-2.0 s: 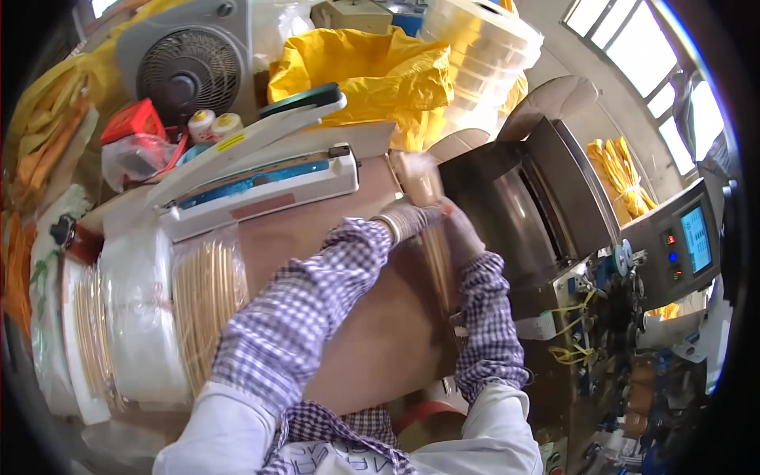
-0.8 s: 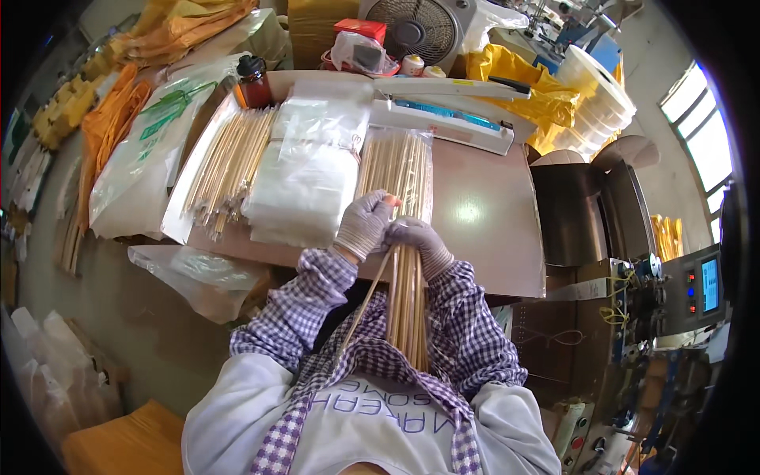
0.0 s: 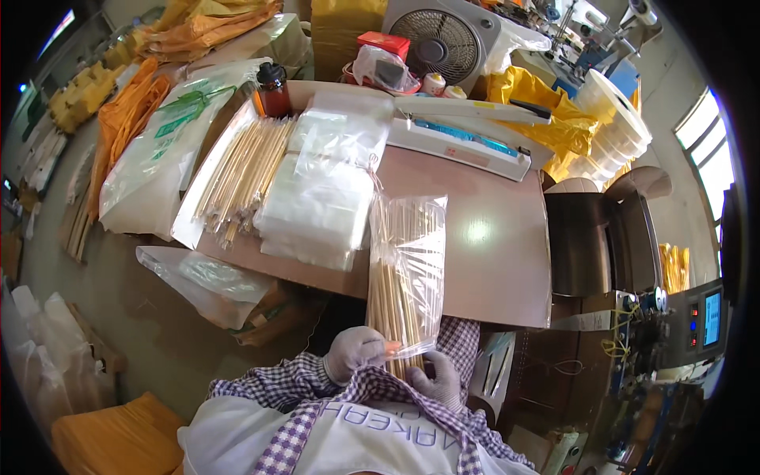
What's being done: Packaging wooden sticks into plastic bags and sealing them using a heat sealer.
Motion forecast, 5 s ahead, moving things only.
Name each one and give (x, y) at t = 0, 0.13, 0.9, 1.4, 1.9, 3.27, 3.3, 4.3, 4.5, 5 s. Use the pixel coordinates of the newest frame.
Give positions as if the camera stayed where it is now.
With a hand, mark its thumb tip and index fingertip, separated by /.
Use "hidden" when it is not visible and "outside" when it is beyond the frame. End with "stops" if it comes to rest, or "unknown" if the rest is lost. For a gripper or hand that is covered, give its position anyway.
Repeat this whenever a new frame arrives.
clear plastic bag of sticks: (407, 271) (418, 252) (462, 151) (488, 174) (477, 196) (448, 199) (450, 198) (444, 233) (357, 243) (256, 305)
white heat sealer with lever: (463, 137) (463, 137) (463, 137) (463, 137) (463, 137) (429, 128) (424, 126) (459, 140) stops
large translucent plastic sack: (211, 285) (211, 285) (211, 285) (211, 285) (211, 285) (211, 285) (211, 285) (216, 301) (222, 317) (241, 311)
left hand: (394, 351)/(395, 346) (416, 312)/(418, 308) (441, 59)/(435, 63) (445, 71)/(442, 77) (477, 185)/(471, 153) (424, 184)/(415, 188) (428, 192)/(417, 191) (164, 310)/(174, 315) (168, 321)/(179, 326) (164, 343)/(175, 343)
right hand: (413, 359)/(426, 338) (436, 316)/(442, 300) (563, 127)/(550, 120) (580, 158)/(569, 147) (554, 131)/(551, 124) (495, 152)/(498, 123) (497, 151)/(501, 123) (461, 228)/(448, 225) (368, 231)/(339, 222) (241, 321)/(235, 307)

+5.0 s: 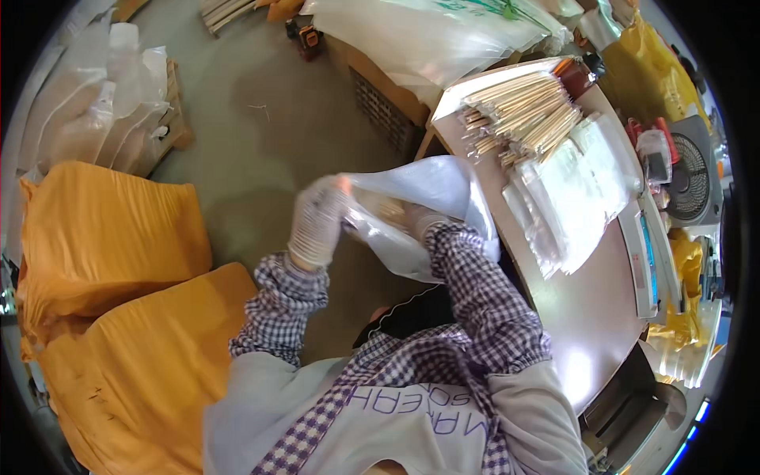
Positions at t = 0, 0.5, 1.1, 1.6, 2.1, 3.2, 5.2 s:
large translucent plastic sack: (416, 216) (560, 240) stops
bundle of wooden sticks: hidden hidden (581, 367) (644, 347) (680, 338) (645, 348) (640, 366)
left hand: (317, 183)/(326, 192) (510, 168)/(502, 181) (592, 348)/(595, 329) (630, 350)/(633, 334) (575, 321)/(592, 309) (577, 253)/(567, 257) (581, 240)/(575, 244)
right hand: (368, 215)/(370, 198) (549, 262)/(556, 247) (592, 382)/(596, 391) (635, 351)/(630, 335) (588, 331)/(638, 322) (556, 282)/(546, 279) (581, 342)/(574, 337)

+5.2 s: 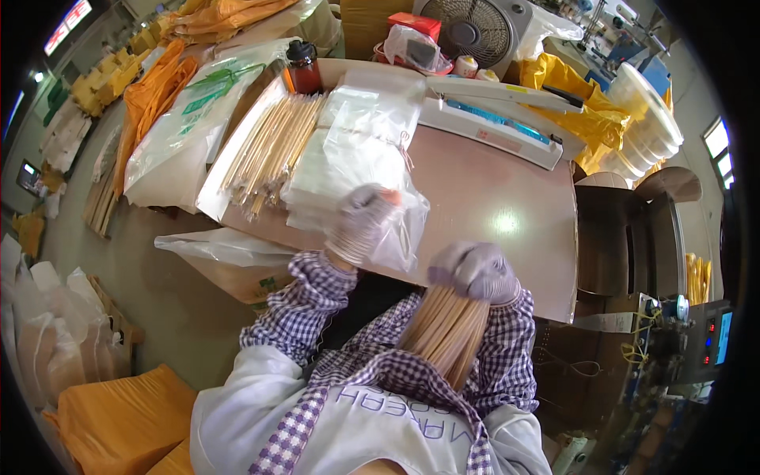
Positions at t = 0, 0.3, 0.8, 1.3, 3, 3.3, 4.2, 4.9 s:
bundle of wooden sticks: (449, 323) (444, 301) (428, 290) (458, 195) (445, 210) stops
clear plastic bag of sticks: (392, 226) (442, 224) (425, 250) (461, 191) (459, 201) stops
bundle of wooden sticks: hidden hidden (611, 258) (611, 258) (611, 258) (611, 258) (585, 250) (596, 243)
left hand: (390, 195)/(394, 200) (461, 257)/(455, 255) (411, 320)/(410, 323) (502, 270)/(499, 263) (577, 335)/(590, 357) (549, 314)/(564, 325) (571, 238)/(559, 211) (548, 293)/(555, 292)
right hand: (469, 286)/(459, 286) (483, 240)/(484, 207) (449, 311)/(455, 278) (449, 244)/(469, 218) (544, 300)/(538, 296) (536, 272)/(529, 275) (596, 249)/(608, 250) (588, 259)/(611, 208)

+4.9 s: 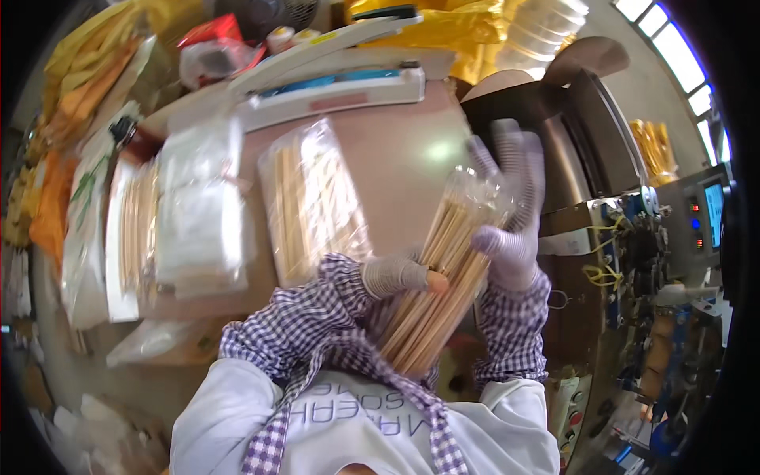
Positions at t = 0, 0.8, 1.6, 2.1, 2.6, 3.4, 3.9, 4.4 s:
white heat sealer with lever: (332, 89) (332, 89) (332, 89) (332, 89) (332, 89) (332, 89) (341, 65) (337, 76)
bundle of wooden sticks: (311, 211) (314, 172) hidden hidden hidden hidden hidden hidden
clear plastic bag of sticks: (312, 204) (283, 200) (350, 307) (307, 113) (280, 171) (324, 142) (372, 148) (368, 149)
bundle of wooden sticks: (442, 279) (242, 421) hidden hidden hidden hidden hidden hidden
left hand: (444, 288)/(469, 264) (330, 234)/(335, 231) (308, 229)/(312, 218) (190, 14)/(213, 19) (130, 117)/(149, 98) (312, 181)/(289, 125) (343, 102)/(352, 98) (331, 107)/(337, 109)
right hand: (482, 243)/(518, 133) (337, 248)/(330, 241) (401, 228)/(390, 224) (438, 36)/(413, 28) (392, 88)/(382, 78) (376, 37)/(378, 36) outside (425, 77)/(424, 39)

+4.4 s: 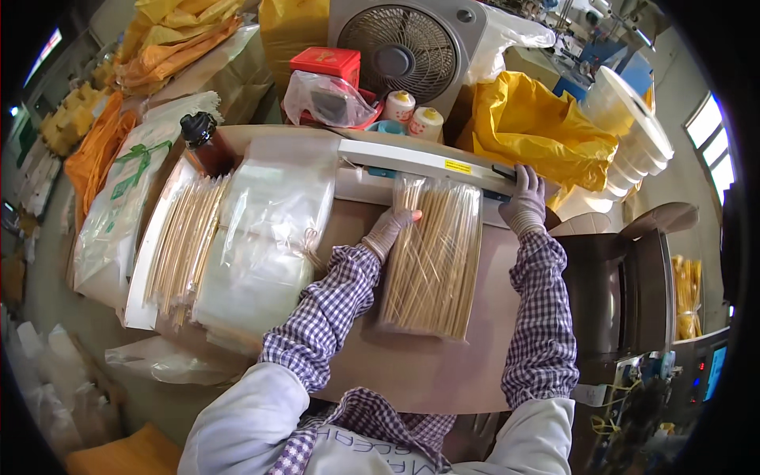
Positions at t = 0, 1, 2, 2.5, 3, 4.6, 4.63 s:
white heat sealer with lever: (425, 172) (453, 168) (430, 191) stops
large translucent plastic sack: (166, 361) (166, 361) (169, 428) (158, 383) stops
clear plastic bag of sticks: (432, 256) (462, 245) (185, 375) hidden hidden hidden hidden
left hand: (416, 213)/(417, 212) (93, 371)/(90, 378) (133, 438)/(148, 447) (96, 380)/(105, 386) (320, 355)/(330, 346) (368, 401)/(386, 389) (370, 404)/(387, 393)
right hand: (508, 204)/(520, 164) (502, 182)/(541, 161) (205, 396)/(197, 381) (161, 393)/(148, 379) (456, 362)/(471, 342) (389, 415)/(368, 355) (388, 409)/(370, 365)

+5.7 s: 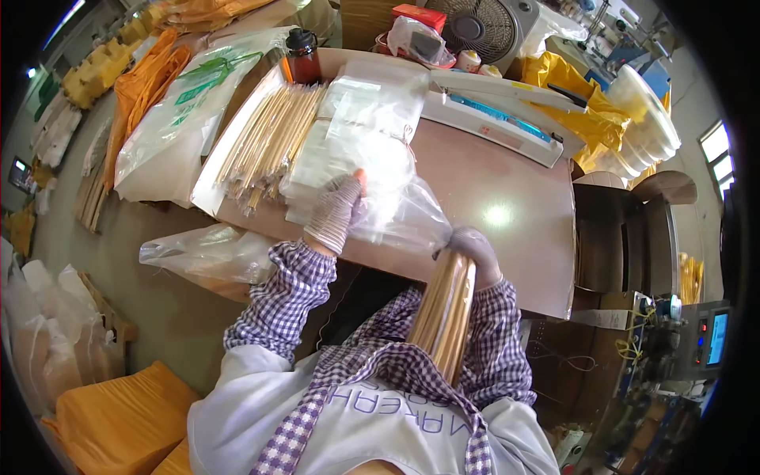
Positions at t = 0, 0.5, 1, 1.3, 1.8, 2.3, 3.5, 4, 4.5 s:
bundle of wooden sticks: (444, 311) (449, 299) (435, 154) (459, 183) (478, 195) stops
clear plastic bag of sticks: (398, 211) (472, 219) (522, 166) (502, 206) (496, 198) stops
left hand: (359, 168)/(359, 190) (453, 342)/(449, 336) (513, 260)/(507, 254) (497, 237)/(494, 232) (472, 217)/(469, 210) (466, 217)/(464, 211) (466, 217)/(464, 211) (466, 217)/(463, 211) (450, 211)/(449, 206)
right hand: (452, 238)/(442, 247) (461, 277)/(442, 254) (439, 204)/(436, 185) (439, 227)/(443, 213) (563, 240)/(574, 244) (553, 243)/(562, 246) (555, 243)/(560, 242) (551, 240)/(556, 243) (545, 230)/(545, 233)

